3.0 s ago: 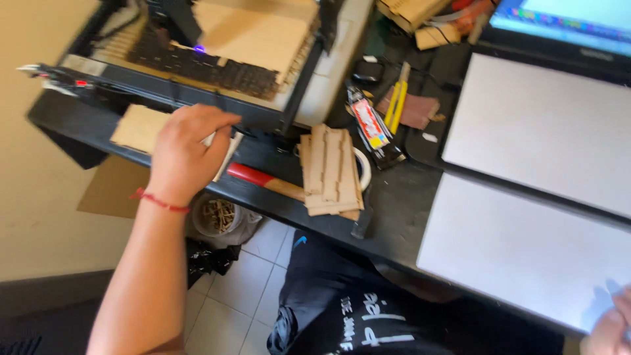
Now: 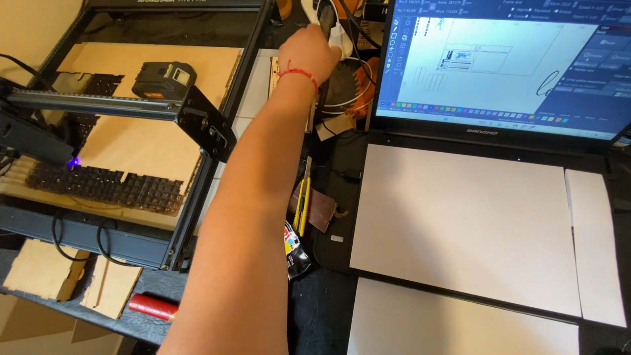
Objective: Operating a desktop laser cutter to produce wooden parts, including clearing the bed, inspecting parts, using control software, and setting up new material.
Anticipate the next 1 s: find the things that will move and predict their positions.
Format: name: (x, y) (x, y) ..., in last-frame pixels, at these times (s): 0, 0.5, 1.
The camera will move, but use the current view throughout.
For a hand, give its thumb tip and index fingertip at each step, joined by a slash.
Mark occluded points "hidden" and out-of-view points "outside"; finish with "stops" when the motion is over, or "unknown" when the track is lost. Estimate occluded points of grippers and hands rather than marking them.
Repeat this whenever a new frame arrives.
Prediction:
dark tinted glasses: (326, 20) (302, 102) outside
left hand: (330, 51)/(318, 49) (305, 20)/(314, 0) (205, 311)/(213, 306)

